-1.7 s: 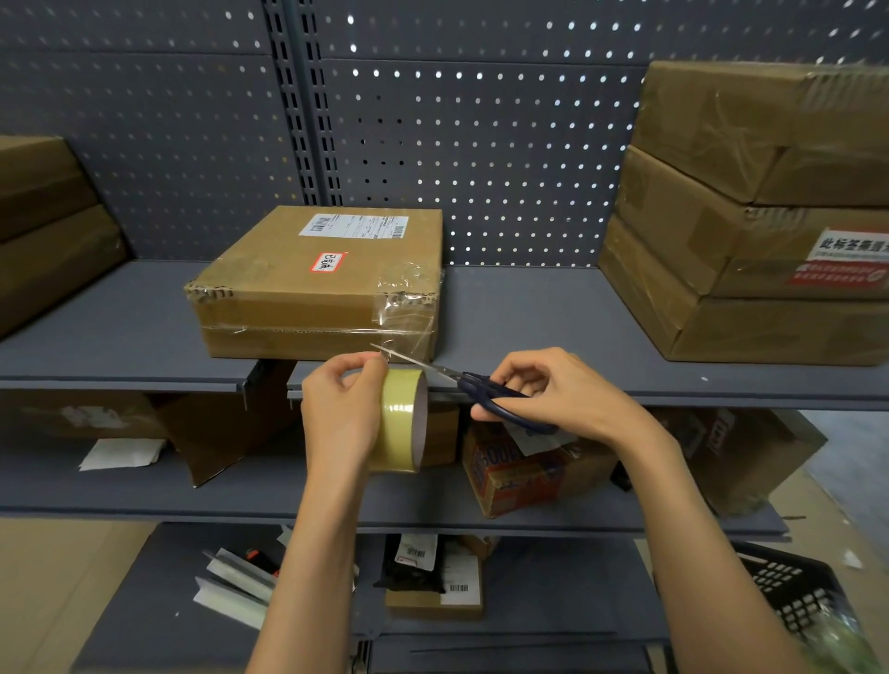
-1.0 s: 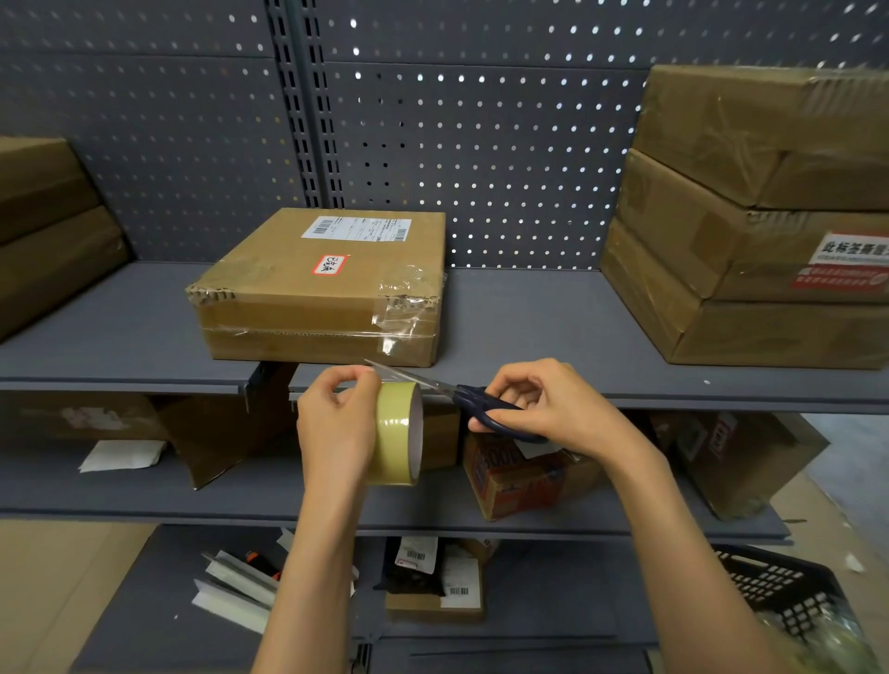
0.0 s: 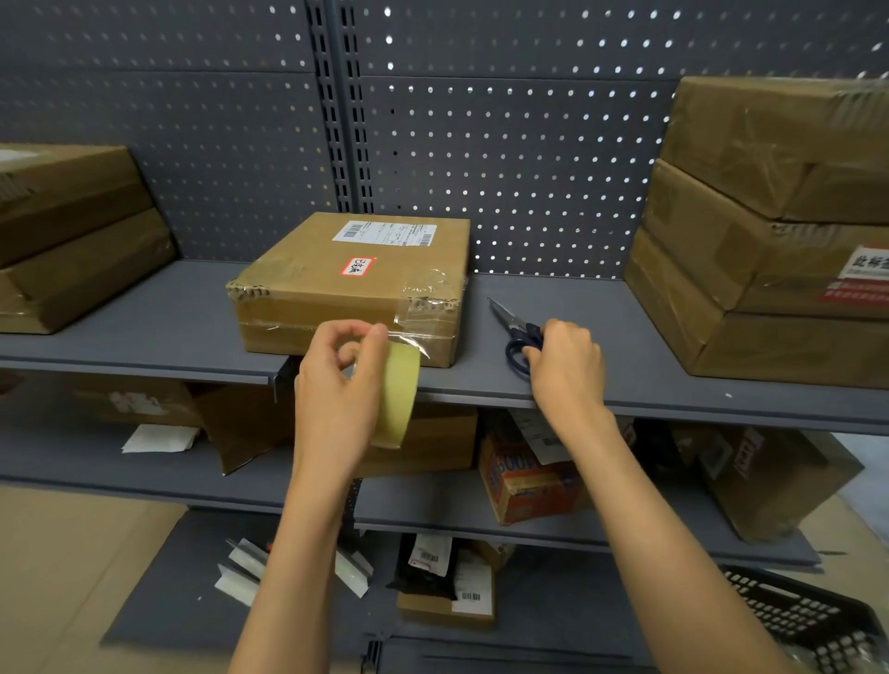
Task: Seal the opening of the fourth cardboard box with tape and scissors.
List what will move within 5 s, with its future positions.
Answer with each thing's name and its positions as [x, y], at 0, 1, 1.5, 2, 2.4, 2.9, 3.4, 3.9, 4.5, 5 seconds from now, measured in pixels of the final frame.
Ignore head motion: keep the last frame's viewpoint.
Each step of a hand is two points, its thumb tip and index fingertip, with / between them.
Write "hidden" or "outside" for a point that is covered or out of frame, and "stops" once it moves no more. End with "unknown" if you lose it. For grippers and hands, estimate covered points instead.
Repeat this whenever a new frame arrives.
yellowish roll of clear tape: [390, 392] [300, 313] [174, 269] [210, 299] [211, 309] [182, 314] stops
dark blue-handled scissors: [520, 333] [527, 348] [530, 355] stops
left hand: [382, 320]/[383, 326] [329, 312]/[294, 277] [188, 280]/[161, 246] [203, 304]/[190, 278] [211, 313]/[195, 295] [290, 245]/[294, 240] [417, 304]/[412, 282] [427, 293]/[429, 265] [429, 317]/[426, 276] [423, 332]/[425, 276]
right hand: [531, 342]/[545, 339] [489, 286]/[496, 287] [397, 251]/[413, 255] [353, 248]/[372, 256] [361, 256]/[380, 264] [470, 248]/[483, 253] [437, 282]/[420, 271] [453, 277]/[442, 263] [429, 300]/[439, 257] [433, 331]/[436, 259]

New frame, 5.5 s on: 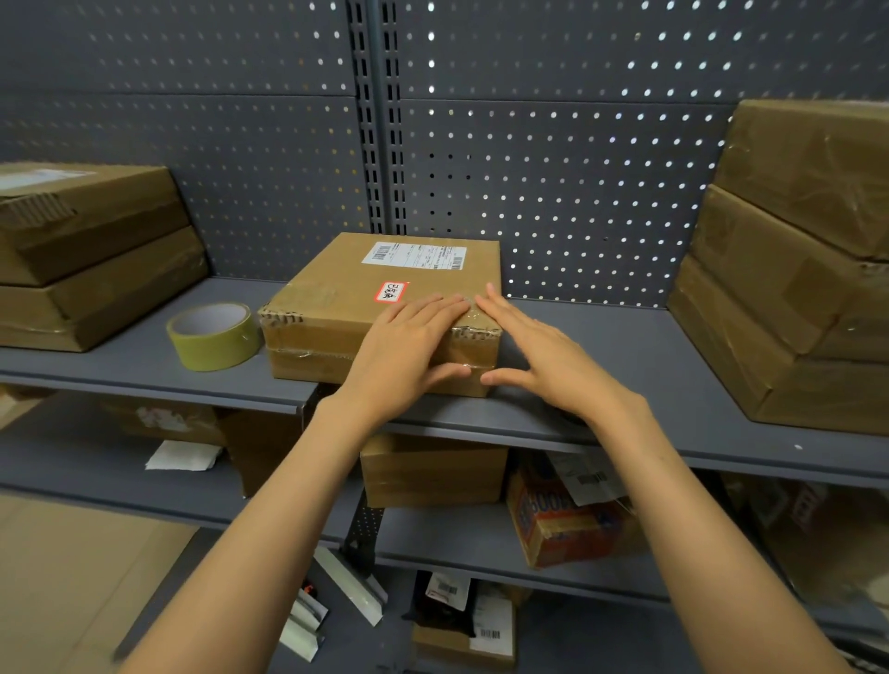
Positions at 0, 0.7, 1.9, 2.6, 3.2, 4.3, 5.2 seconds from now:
cardboard box with white label and small red sticker: [389, 307] [389, 307] [389, 307] [397, 311] [407, 314] [598, 38] outside
left hand: [471, 369]/[463, 305] [467, 340]/[455, 284] [432, 328]/[436, 300] [279, 295]/[287, 291] [272, 282]/[292, 291] outside outside
right hand: [479, 378]/[474, 289] [505, 331]/[480, 285] [482, 330]/[467, 302] [489, 305]/[516, 291] [489, 315]/[501, 302] outside outside

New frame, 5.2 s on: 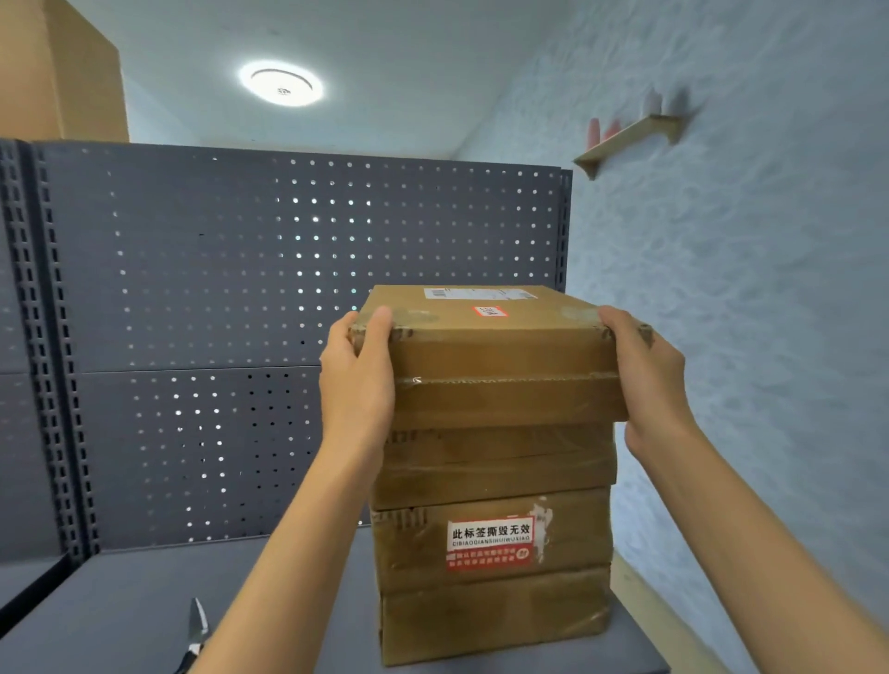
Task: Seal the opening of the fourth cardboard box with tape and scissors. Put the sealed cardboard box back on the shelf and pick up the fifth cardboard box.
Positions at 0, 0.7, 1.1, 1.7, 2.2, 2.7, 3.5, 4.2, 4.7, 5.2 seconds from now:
cardboard box with white label and small red sticker: [497, 354] [487, 359] [480, 354] [480, 324] stops
left hand: [379, 303]/[361, 300] [387, 295]/[374, 303] [396, 292]/[373, 298] [294, 332]/[278, 329] outside outside outside outside outside outside
right hand: [605, 304]/[597, 314] [589, 302]/[582, 323] [594, 294]/[585, 317] [440, 322]/[450, 306] [108, 432]/[156, 426] outside outside outside outside outside

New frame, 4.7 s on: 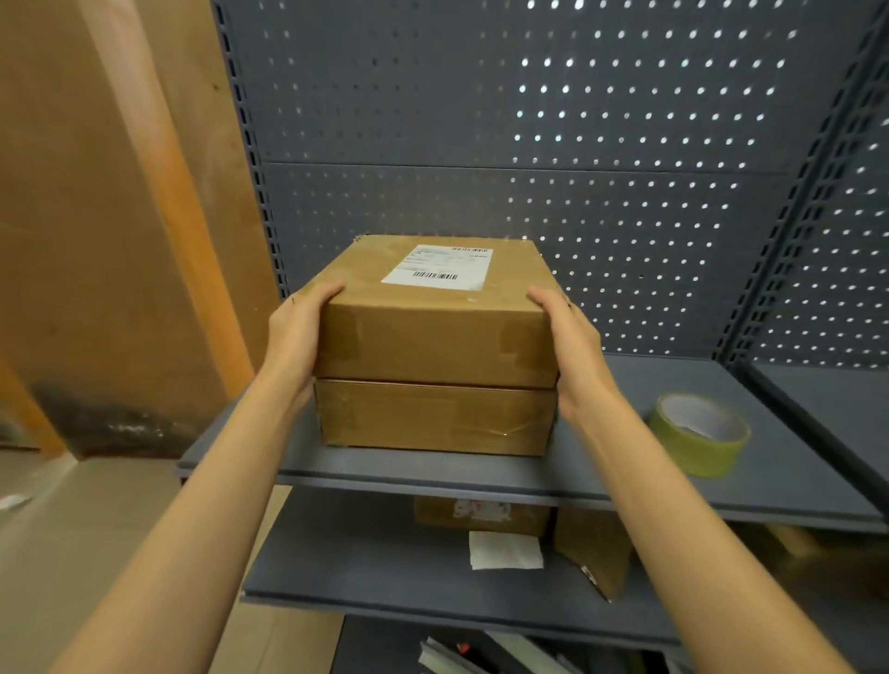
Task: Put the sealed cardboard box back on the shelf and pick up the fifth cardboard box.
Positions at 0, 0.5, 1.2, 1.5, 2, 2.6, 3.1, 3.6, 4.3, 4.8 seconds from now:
cardboard box with white label and torn corner: [436, 308] [516, 260] [870, 286] outside outside [866, 396] [883, 400] outside outside outside
left hand: [339, 272]/[336, 276] [405, 233]/[409, 233] [776, 276]/[753, 267] [822, 314]/[768, 301] [815, 375]/[755, 357] [804, 389]/[754, 377] [809, 390]/[753, 376] [794, 379]/[784, 371] [748, 365]/[729, 359] outside/[772, 347]
right hand: [522, 283]/[539, 288] [647, 253]/[627, 268] outside outside outside outside outside outside outside outside

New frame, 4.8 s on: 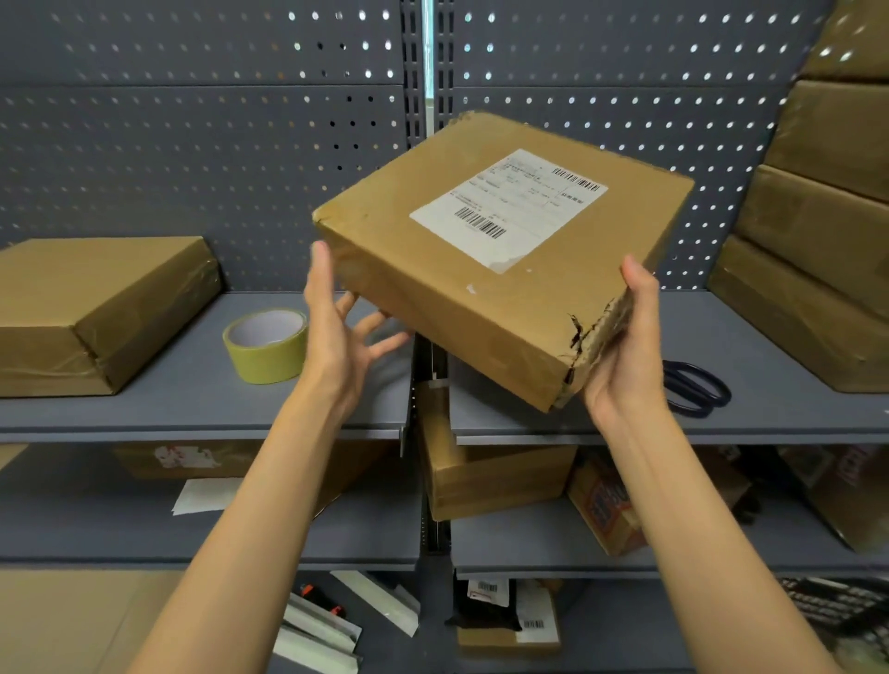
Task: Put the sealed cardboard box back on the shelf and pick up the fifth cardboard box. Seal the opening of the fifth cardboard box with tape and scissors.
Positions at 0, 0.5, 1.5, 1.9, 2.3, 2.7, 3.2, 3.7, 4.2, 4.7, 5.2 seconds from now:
yellowish roll of clear tape: [267, 345] [267, 345] [267, 345] [267, 345] [267, 345] [267, 345] [267, 345] [279, 324] [269, 287] [325, 376] [377, 378]
cardboard box with white label and torn corner: [503, 250] [486, 262] [472, 315] [473, 313] [491, 312] stops
left hand: [325, 240]/[327, 264] [378, 284]/[398, 285] [381, 300]/[396, 309] [380, 295]/[390, 310] [378, 283]/[359, 271] [311, 308]/[294, 307] [263, 336]/[253, 329] [302, 328]/[290, 329] [285, 273]/[288, 298] [338, 352]/[347, 377] [389, 350]/[398, 373]
right hand: [618, 253]/[591, 261] [650, 253]/[678, 253] [589, 310]/[583, 304] [596, 301]/[576, 303] [599, 283]/[591, 275] [494, 294]/[493, 276] [345, 279]/[351, 275] [352, 279]/[359, 275] [315, 242]/[299, 220] [339, 323]/[313, 310] [372, 314]/[359, 306]

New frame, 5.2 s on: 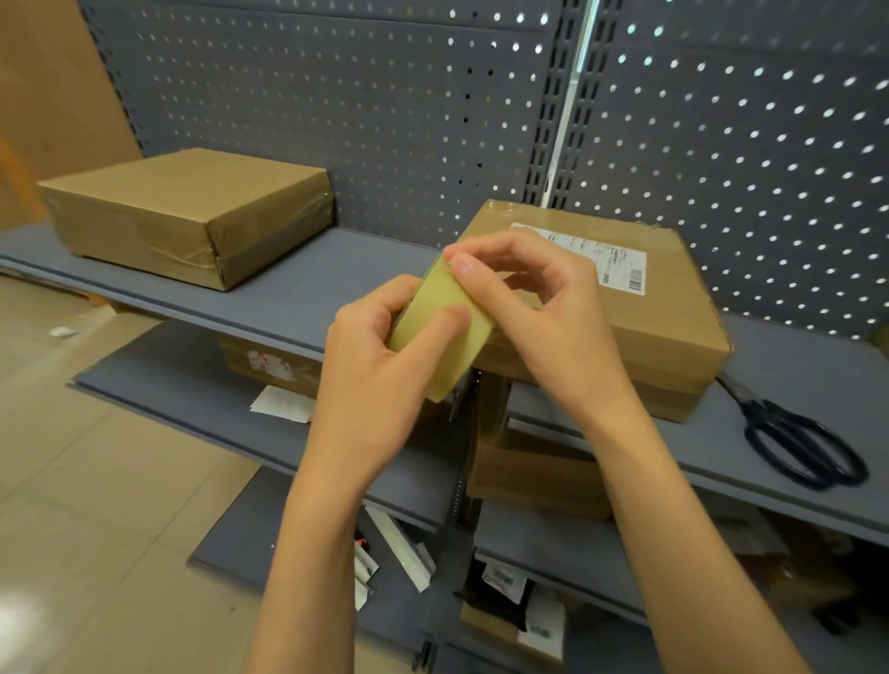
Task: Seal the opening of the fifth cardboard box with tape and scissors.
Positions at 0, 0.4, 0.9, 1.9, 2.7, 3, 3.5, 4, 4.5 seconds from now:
yellowish roll of clear tape: [442, 328] [416, 322] [375, 308] [385, 363] [441, 379] [432, 366] [431, 351] [426, 344] [423, 349]
left hand: [462, 304]/[465, 329] [451, 323]/[457, 318] [406, 273]/[401, 304] [422, 322]/[429, 341] [462, 345]/[489, 357] [449, 318]/[472, 332] [445, 301]/[468, 313] [450, 304]/[474, 317] [446, 309]/[465, 328]
right hand: [455, 264]/[444, 252] [435, 257]/[431, 259] [433, 243]/[422, 243] [434, 245]/[429, 250] [467, 218]/[462, 224] [454, 220]/[450, 227] [449, 226]/[445, 232] [454, 247]/[454, 227] [425, 262]/[422, 240]

